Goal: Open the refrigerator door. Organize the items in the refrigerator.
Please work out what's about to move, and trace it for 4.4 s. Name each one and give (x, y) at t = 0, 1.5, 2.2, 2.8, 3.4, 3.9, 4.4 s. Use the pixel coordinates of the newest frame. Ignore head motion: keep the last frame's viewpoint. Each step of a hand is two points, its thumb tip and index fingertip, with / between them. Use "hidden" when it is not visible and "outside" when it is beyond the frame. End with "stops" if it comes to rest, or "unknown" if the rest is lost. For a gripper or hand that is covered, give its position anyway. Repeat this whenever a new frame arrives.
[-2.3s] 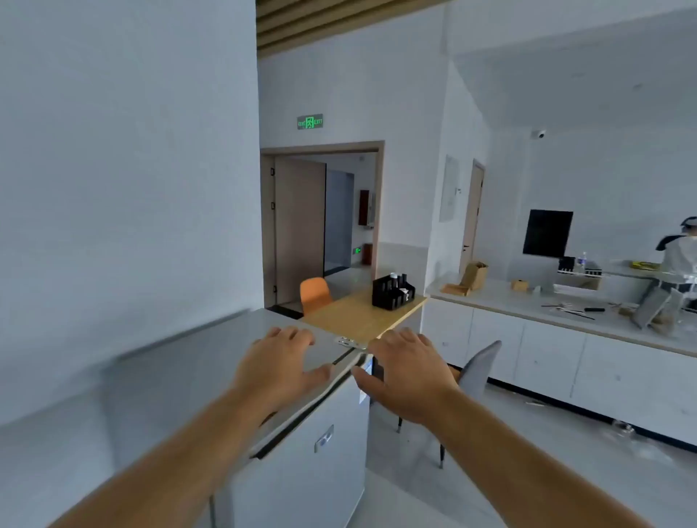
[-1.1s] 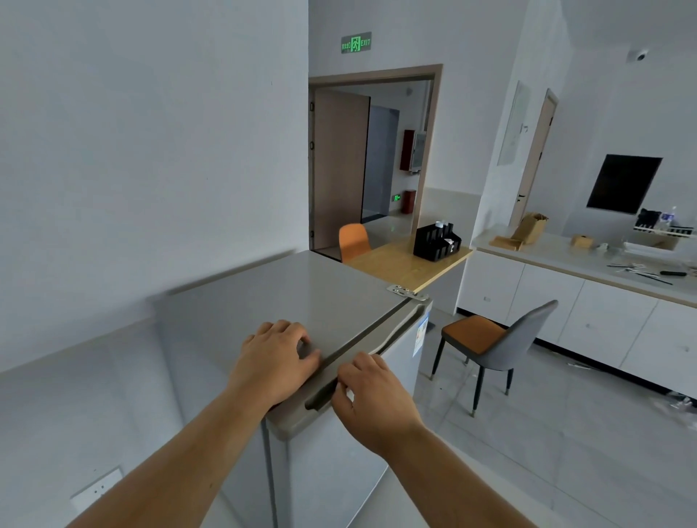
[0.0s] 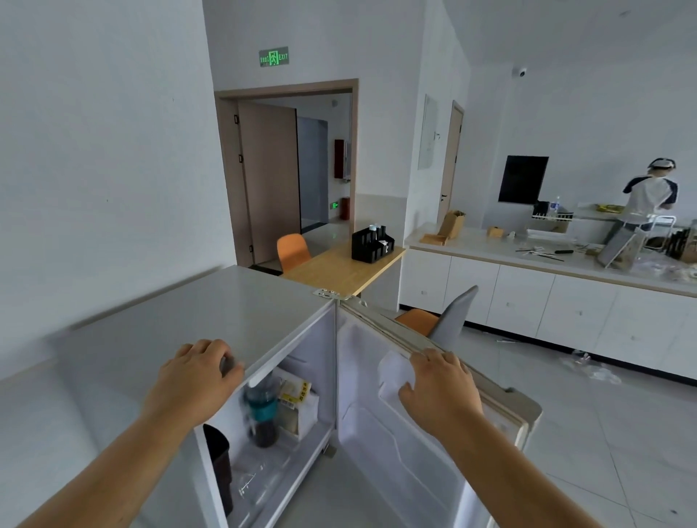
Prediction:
gray refrigerator door: (419, 430) (441, 384) stops
white and yellow carton: (294, 405) (294, 405) (294, 405) (292, 385) stops
left hand: (238, 362)/(228, 364) (328, 447)/(309, 430) (301, 422)/(292, 423) (301, 404)/(288, 405) (235, 423)/(241, 430) (255, 411)/(260, 409) (285, 446)/(290, 447)
right hand: (407, 380)/(412, 364) (342, 453)/(335, 417) (296, 400)/(303, 374) (302, 381)/(301, 389) (262, 397)/(271, 373) (264, 403)/(266, 385) (290, 456)/(289, 415)

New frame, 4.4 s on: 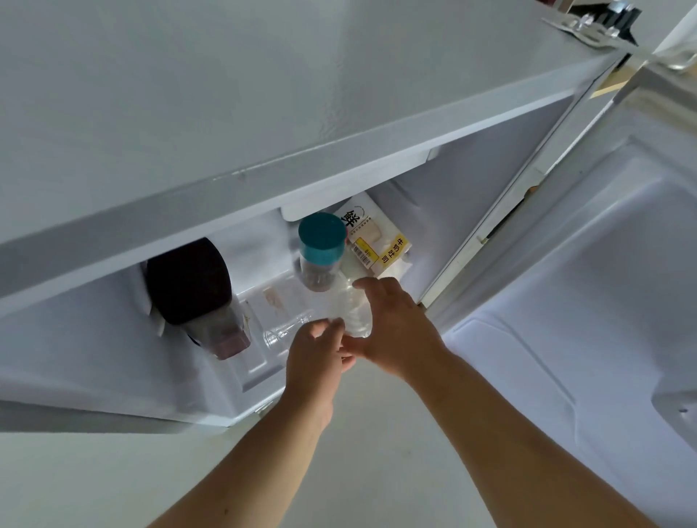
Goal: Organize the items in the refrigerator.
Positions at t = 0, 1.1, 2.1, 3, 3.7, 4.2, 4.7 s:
clear plastic cup: (281, 321) (276, 321) (332, 298) hidden hidden (333, 302) (333, 302)
container with dark brown lid: (194, 291) (194, 291) (194, 291) (215, 285) (263, 290) (258, 287) (284, 274)
left hand: (335, 321)/(341, 323) (286, 339)/(254, 335) (322, 312)/(333, 302) (234, 301)/(272, 301) (278, 305)/(302, 314) unknown
right hand: (336, 340)/(356, 278) (290, 339)/(287, 287) (330, 305)/(333, 275) (232, 257)/(254, 270) (276, 277)/(297, 281) (260, 330)/(250, 308) (292, 316)/(277, 294)

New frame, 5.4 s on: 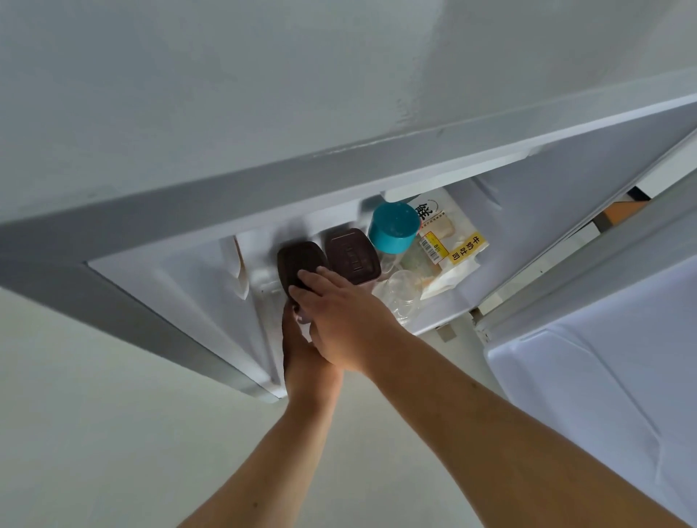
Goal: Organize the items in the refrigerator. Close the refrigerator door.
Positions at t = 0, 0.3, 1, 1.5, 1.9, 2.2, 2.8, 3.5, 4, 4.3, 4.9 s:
clear plastic cup: (399, 295) (399, 295) (405, 300) (406, 331) (403, 443) outside (168, 458) (187, 420) (161, 442) (161, 442) hidden
container with dark brown lid: (302, 274) (304, 275) (310, 289) stops
right hand: (312, 318)/(289, 281) (325, 310)/(307, 281) (414, 271)/(414, 297) (421, 297)/(414, 324) (419, 392)/(423, 428) (357, 504)/(363, 497) (195, 425)/(228, 434) (211, 397)/(249, 397) (239, 431)/(273, 419) (309, 475)/(352, 418) unknown

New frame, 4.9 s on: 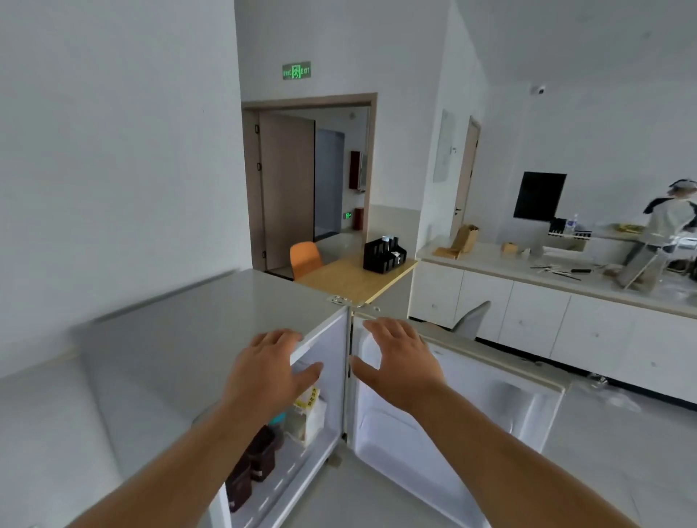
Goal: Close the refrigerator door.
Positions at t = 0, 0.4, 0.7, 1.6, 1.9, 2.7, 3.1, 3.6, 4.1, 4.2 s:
gray refrigerator door: (457, 419) (457, 419) (436, 421) (408, 448) (378, 455) (288, 454) (285, 450) (280, 450) (286, 441) (286, 441)
left hand: (318, 363)/(297, 338) (288, 368)/(275, 343) (275, 353)/(274, 340) (275, 351)/(274, 339) (274, 353)/(274, 344) (277, 349)/(277, 341) (275, 346)/(276, 342) (276, 347)/(276, 343) (300, 346)/(291, 334) (316, 344)/(307, 324)
right hand: (353, 354)/(368, 318) (438, 355)/(456, 326) (471, 374)/(485, 343) (419, 398)/(426, 404) (372, 403)/(377, 416) (262, 391)/(270, 387) (261, 390)/(267, 385) (262, 391)/(268, 386) (294, 363)/(305, 354) (312, 352)/(322, 344)

